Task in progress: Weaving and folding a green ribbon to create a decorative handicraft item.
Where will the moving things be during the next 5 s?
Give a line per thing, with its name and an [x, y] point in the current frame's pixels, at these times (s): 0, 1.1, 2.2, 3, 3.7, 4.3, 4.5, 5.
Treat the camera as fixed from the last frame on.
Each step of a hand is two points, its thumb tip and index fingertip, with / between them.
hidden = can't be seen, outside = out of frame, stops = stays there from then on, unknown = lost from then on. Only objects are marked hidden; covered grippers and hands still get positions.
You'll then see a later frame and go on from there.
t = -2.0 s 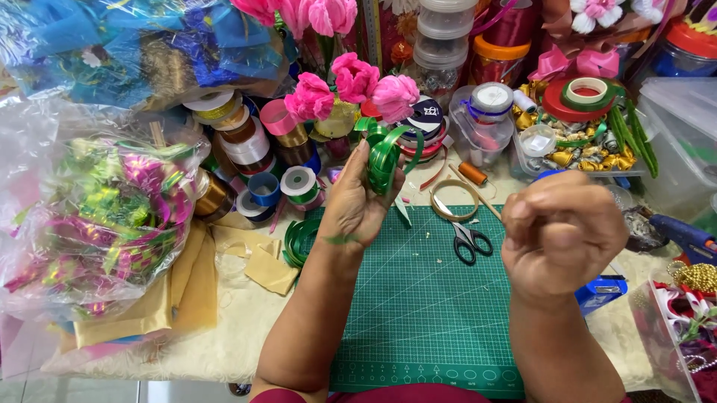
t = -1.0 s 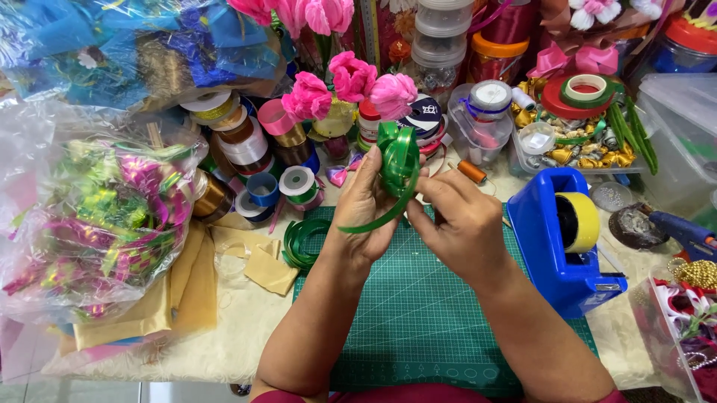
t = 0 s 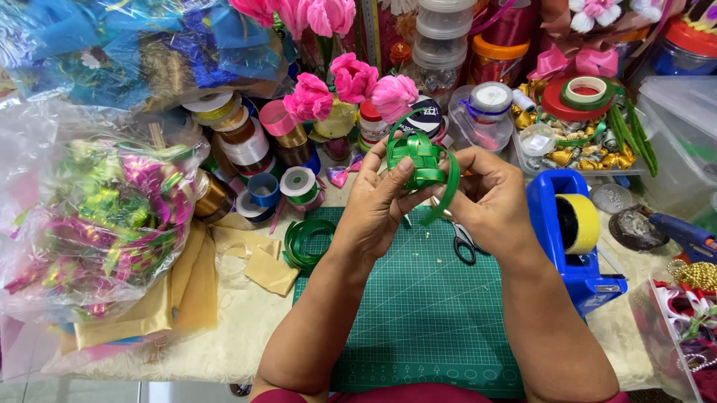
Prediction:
green woven ribbon ornament: [416, 162] [418, 160] [419, 159] [421, 163] [407, 175] [409, 176] [404, 176] [396, 175]
left hand: [411, 161]/[402, 133] [428, 180]/[402, 120] [430, 180]/[406, 121] [430, 183]/[406, 122] [431, 187]/[410, 122] [428, 184]/[415, 128] [424, 175]/[416, 135] [412, 166]/[406, 133]
right hand: [431, 187]/[436, 173] [438, 187]/[444, 189] [438, 180]/[437, 184] [435, 187]/[446, 184] [410, 208]/[421, 212] [411, 219]/[441, 227] [408, 225]/[428, 231] [426, 194]/[418, 193]

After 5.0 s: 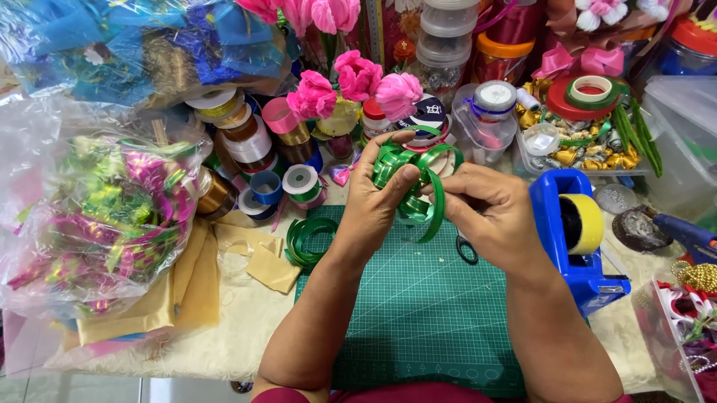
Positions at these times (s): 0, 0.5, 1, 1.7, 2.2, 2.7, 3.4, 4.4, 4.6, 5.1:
green woven ribbon ornament: [400, 174] [397, 171] [406, 174] [381, 165] [383, 164] [405, 173] [406, 174] [415, 171] stops
left hand: [417, 165]/[410, 131] [413, 162]/[407, 130] [425, 173]/[420, 134] [391, 156]/[383, 121] [396, 154]/[383, 117] [419, 168]/[414, 132] [422, 168]/[421, 134] [432, 201]/[422, 124] [428, 206]/[422, 129] [425, 205]/[421, 130]
right hand: [430, 193]/[422, 191] [421, 186]/[420, 168] [419, 204]/[424, 197] [451, 208]/[424, 197] [443, 209]/[436, 200] [442, 185]/[452, 173] [426, 207]/[437, 179] [438, 189]/[450, 170] [437, 190]/[445, 174] [431, 191]/[437, 171]

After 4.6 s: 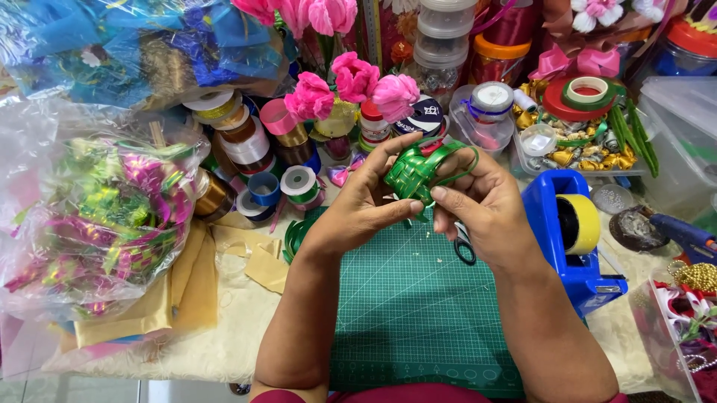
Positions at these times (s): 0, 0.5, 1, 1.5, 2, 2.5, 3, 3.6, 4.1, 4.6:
green woven ribbon ornament: [412, 174] [410, 174] [406, 164] [408, 158] [420, 155] [404, 152] [416, 165] [430, 181] [434, 182] [438, 193]
left hand: [426, 206]/[420, 129] [423, 206]/[419, 131] [418, 185]/[407, 121] [421, 181]/[400, 108] [434, 190]/[379, 114] [419, 184]/[373, 110] [426, 201]/[398, 119] [411, 201]/[429, 127] [404, 186]/[439, 130] [413, 189]/[457, 142]
right hand: [435, 191]/[443, 175] [429, 191]/[435, 171] [420, 204]/[435, 168] [417, 208]/[427, 173] [416, 190]/[436, 164] [413, 212]/[426, 187] [438, 167]/[428, 155] [452, 174]/[447, 168] [441, 187]/[431, 171] [445, 206]/[435, 191]

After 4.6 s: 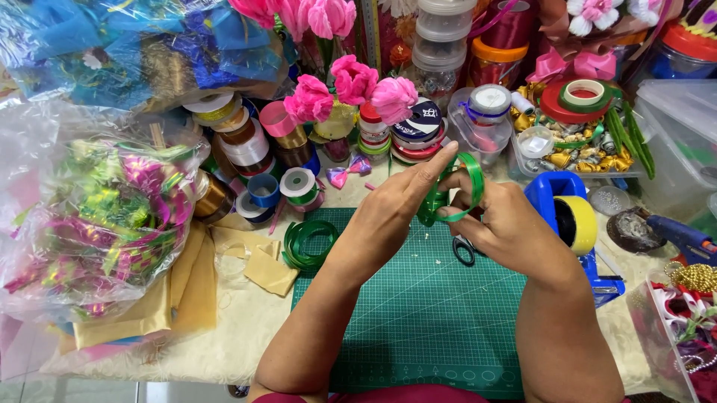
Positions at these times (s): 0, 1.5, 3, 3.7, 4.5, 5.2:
green woven ribbon ornament: [437, 195] [405, 195] [373, 178] [372, 176] [372, 175] [388, 180]
left hand: [412, 191]/[455, 144] [424, 176]/[426, 169] [353, 146]/[370, 148] [367, 150]/[371, 145] [369, 155]/[366, 143] [388, 162]/[391, 152]
right hand: [443, 208]/[434, 192] [440, 231]/[436, 202] [436, 209]/[428, 206] [411, 204]/[409, 207] [408, 206]/[407, 207] [411, 200]/[412, 204]

